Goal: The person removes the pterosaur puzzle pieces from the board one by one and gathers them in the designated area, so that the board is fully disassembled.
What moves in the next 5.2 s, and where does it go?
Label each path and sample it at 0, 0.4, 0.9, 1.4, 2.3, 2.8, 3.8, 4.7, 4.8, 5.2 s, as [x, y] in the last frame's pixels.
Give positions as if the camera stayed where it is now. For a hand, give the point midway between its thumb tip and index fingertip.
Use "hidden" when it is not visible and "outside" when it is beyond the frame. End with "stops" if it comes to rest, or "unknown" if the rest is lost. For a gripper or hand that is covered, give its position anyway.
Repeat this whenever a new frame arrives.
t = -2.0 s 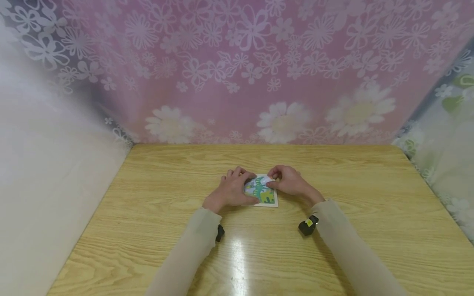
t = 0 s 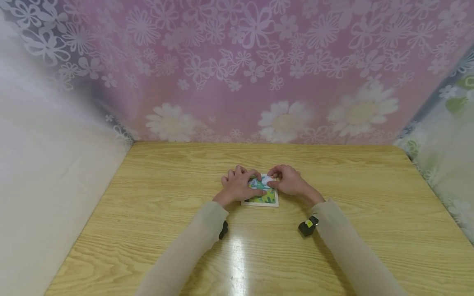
white and lilac puzzle piece with red tip: [267, 180] [268, 180] [268, 179] [268, 180] [274, 178] [289, 176] [291, 178] stops
right hand: [272, 180] [272, 179] [274, 178] [274, 177] [279, 173] [295, 172] [293, 173] [272, 189] stops

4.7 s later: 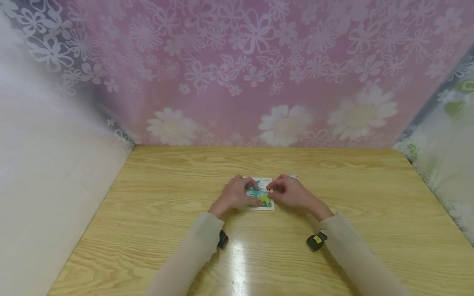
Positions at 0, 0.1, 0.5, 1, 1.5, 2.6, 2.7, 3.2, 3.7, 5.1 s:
teal, red and green puzzle piece: [265, 193] [265, 193] [265, 193] [265, 193] [265, 192] [265, 190] [265, 190] [276, 187] [299, 183] [305, 179]
right hand: [273, 192] [272, 192] [272, 191] [272, 191] [272, 191] [272, 189] [272, 189] [283, 184] [304, 179] [313, 177]

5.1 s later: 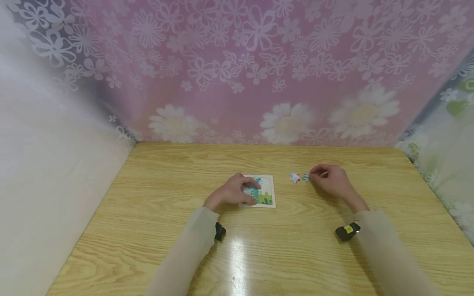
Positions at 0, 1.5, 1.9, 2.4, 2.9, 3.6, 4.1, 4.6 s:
green foliage corner puzzle piece: [267, 199] [267, 199] [267, 199] [265, 198] [266, 198] [277, 193] [296, 187] [315, 179]
right hand: [314, 175] [274, 197] [271, 197] [271, 197] [273, 196] [283, 189] [302, 182] [322, 175]

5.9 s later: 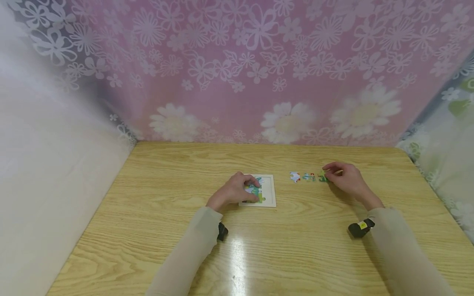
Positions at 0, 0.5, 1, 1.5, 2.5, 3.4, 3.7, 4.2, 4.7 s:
left hand: [264, 194] [264, 193] [258, 181] stops
right hand: [328, 171] [325, 171] [295, 179] [270, 181] [267, 180] [264, 179] stops

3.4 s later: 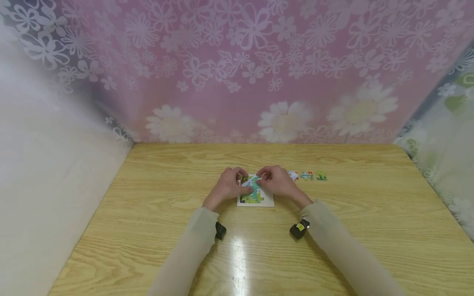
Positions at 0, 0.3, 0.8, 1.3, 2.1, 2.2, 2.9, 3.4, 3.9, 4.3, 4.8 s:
pale puzzle piece with teal wing tip: [254, 180] [254, 180] [254, 179] [252, 181] [253, 180] [253, 180] [267, 184] [285, 188] [292, 190] [292, 189] hidden
left hand: [255, 183] [256, 184] [256, 184] [255, 185] [255, 184] [255, 184] [255, 184] [255, 195] stops
right hand: [262, 179] [262, 179] [261, 178] [260, 178] [260, 177] [260, 177] [275, 180] [293, 184] [299, 185] [300, 185] [287, 181]

